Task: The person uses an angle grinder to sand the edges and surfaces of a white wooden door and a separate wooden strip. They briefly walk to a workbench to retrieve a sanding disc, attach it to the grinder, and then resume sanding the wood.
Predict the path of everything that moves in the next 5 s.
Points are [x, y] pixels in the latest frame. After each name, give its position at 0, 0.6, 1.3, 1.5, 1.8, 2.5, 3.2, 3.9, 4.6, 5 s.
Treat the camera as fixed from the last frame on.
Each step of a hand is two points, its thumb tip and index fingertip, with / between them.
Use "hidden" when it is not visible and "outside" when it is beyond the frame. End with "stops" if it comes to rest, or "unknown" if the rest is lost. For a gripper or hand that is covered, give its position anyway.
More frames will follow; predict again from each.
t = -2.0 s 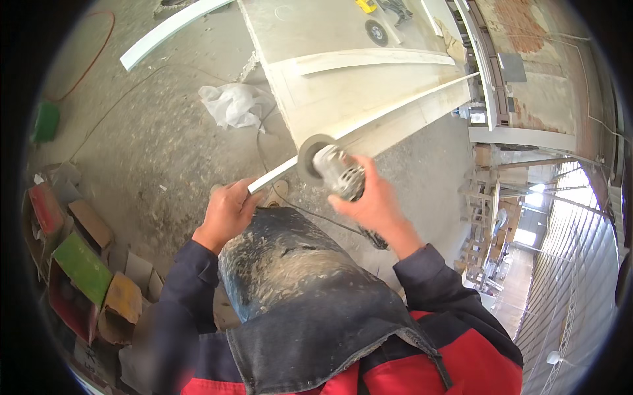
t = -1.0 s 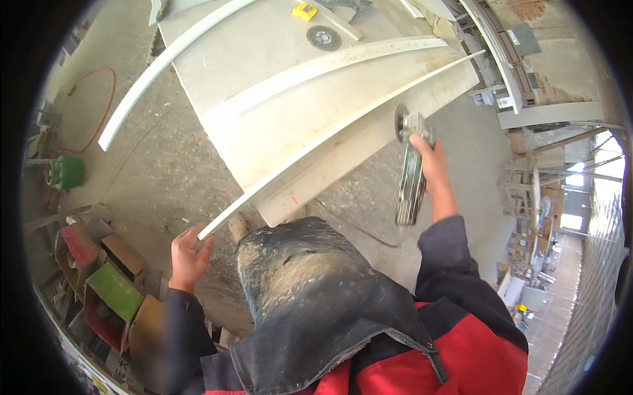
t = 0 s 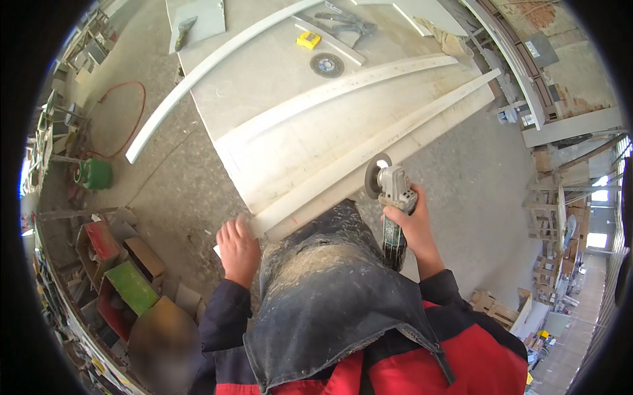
angle grinder: [394, 202] [336, 210] [400, 168] [413, 158] [419, 154] [309, 225] [396, 164] [464, 123] [348, 181] [412, 143]
long white strip: [366, 152] [366, 147] [380, 140] [379, 142] [365, 153] [355, 156] [377, 143] [381, 139] [371, 136] [377, 135]
left hand: [246, 232]/[242, 216] [254, 231]/[249, 229] [254, 231]/[249, 228] [249, 235]/[245, 232] [234, 249]/[232, 243] [244, 240]/[240, 237] [242, 241]/[240, 235] [236, 244]/[233, 239] [241, 234]/[238, 229] [240, 239]/[234, 234]
right hand: [387, 209]/[399, 187] [338, 234]/[339, 190] [393, 183]/[405, 151] [404, 170]/[418, 142] [408, 161]/[426, 139] [324, 244]/[317, 201] [393, 180]/[405, 151] [455, 116]/[468, 112] [355, 202]/[357, 163] [408, 158]/[420, 133]

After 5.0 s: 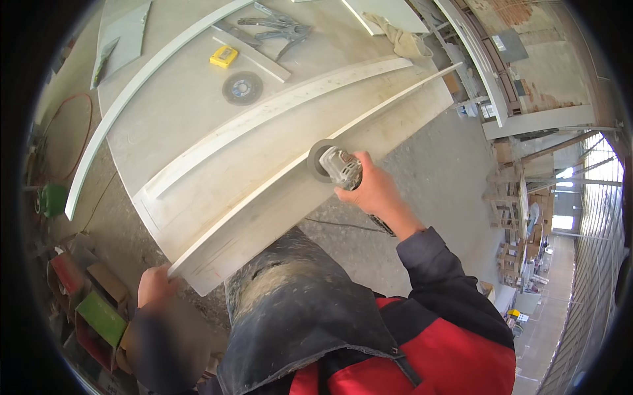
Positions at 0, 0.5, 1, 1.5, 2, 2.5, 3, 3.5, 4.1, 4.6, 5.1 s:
angle grinder: [344, 171] [381, 144] [407, 128] [341, 170] [297, 215] [311, 194] [332, 187] [298, 200] [354, 169] [321, 188] [290, 215]
right hand: [338, 190]/[354, 157] [371, 153]/[389, 132] [395, 126]/[416, 113] [338, 190]/[352, 156] [302, 239]/[310, 198] [311, 219]/[326, 185] [329, 207]/[348, 177] [300, 225]/[313, 189] [348, 187]/[367, 161] [317, 209]/[338, 181] [292, 240]/[311, 205]

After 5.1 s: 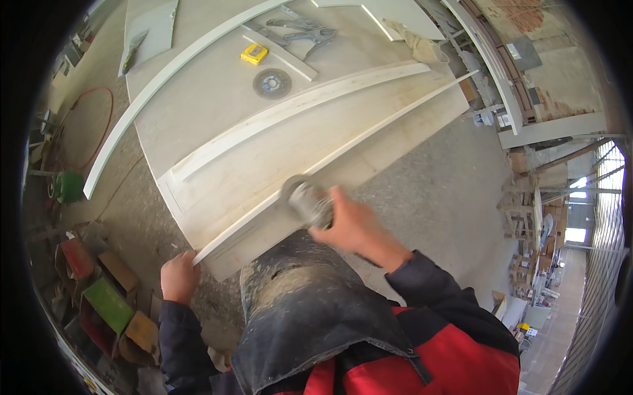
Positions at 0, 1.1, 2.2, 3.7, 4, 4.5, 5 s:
angle grinder: [313, 205] [411, 209] [232, 265] [231, 126] [243, 113] hidden hidden
long white strip: [326, 160] [326, 124] [326, 124] hidden hidden hidden hidden
left hand: [195, 263]/[193, 260] [184, 246]/[172, 221] [256, 340]/[250, 302] [122, 306]/[124, 306] [102, 268]/[105, 270] [86, 245]/[94, 248] [130, 259]/[137, 261]
right hand: [314, 230]/[333, 197] [455, 190]/[432, 187] [234, 243]/[210, 254] [220, 123]/[221, 122] [223, 144]/[244, 138] [91, 107]/[99, 93] [74, 97]/[77, 91]

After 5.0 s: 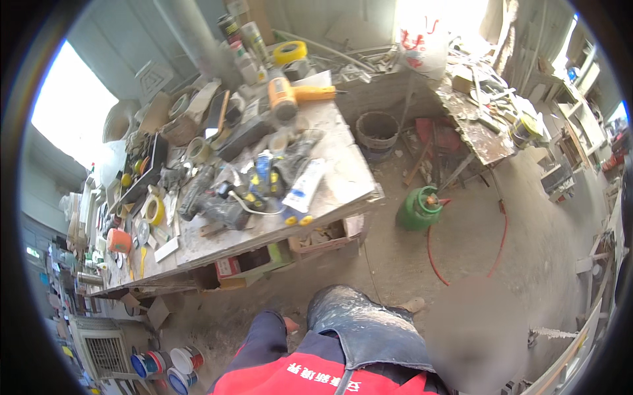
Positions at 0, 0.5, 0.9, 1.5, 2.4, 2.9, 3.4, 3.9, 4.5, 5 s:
left hand: [297, 328]/[294, 325] [399, 281]/[392, 278] [445, 266]/[443, 264] [537, 232]/[534, 232] [560, 248]/[557, 247] [592, 264]/[589, 263] [583, 248]/[579, 247] [580, 248]/[578, 248] [594, 282]/[592, 282] [594, 292]/[592, 293]
right hand: [476, 362]/[482, 357] [455, 363]/[455, 361] [455, 349]/[453, 348] [493, 326]/[487, 327] [552, 317]/[549, 320] [566, 314]/[564, 315] [573, 305]/[571, 305] [606, 300]/[604, 302] unknown

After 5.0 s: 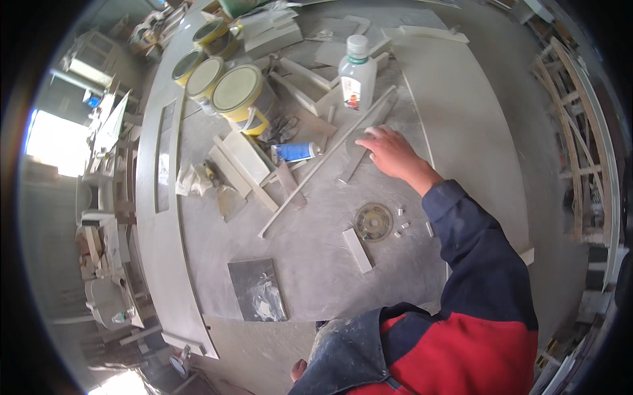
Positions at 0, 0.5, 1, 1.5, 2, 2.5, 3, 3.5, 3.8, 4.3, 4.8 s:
silver grinding disc: [357, 144] [357, 144] [359, 150] [360, 153] [377, 123] [324, 227] [264, 360] outside outside outside outside
short flat grey strip: [365, 142] [346, 196] [351, 209] [351, 209] [351, 209] hidden hidden hidden hidden hidden hidden
left hand: [306, 361]/[308, 361] [322, 365]/[322, 365] [325, 362]/[325, 362] [330, 363]/[331, 362] [335, 362]/[337, 360] [327, 361]/[328, 359] [268, 369]/[278, 359] outside outside outside outside
right hand: [373, 153]/[366, 144] [354, 200]/[350, 191] [363, 163]/[364, 145] [367, 168]/[368, 143] [384, 106]/[385, 106] [331, 195]/[325, 193] [259, 344]/[250, 335] outside outside outside outside

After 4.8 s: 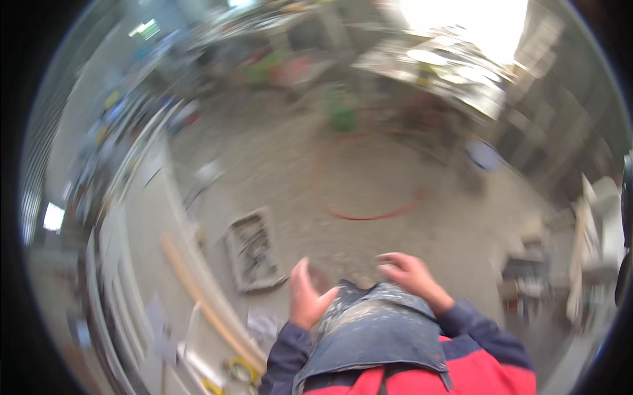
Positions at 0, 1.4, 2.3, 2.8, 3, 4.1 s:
angle grinder: hidden [150, 136] [150, 136] [152, 148] [153, 151] [129, 114]
silver grinding disc: [315, 279] [181, 114] [156, 119] [149, 127] stops
left hand: [335, 290]/[303, 260] [190, 113]/[178, 119] [162, 118]/[153, 125] [163, 145]/[161, 149] [162, 147]/[164, 150] [138, 112]/[137, 117]
right hand: [382, 269]/[379, 260] [221, 80]/[222, 83] [187, 84]/[188, 86] [164, 105]/[166, 107] [156, 111]/[157, 114] [127, 121]/[129, 127]

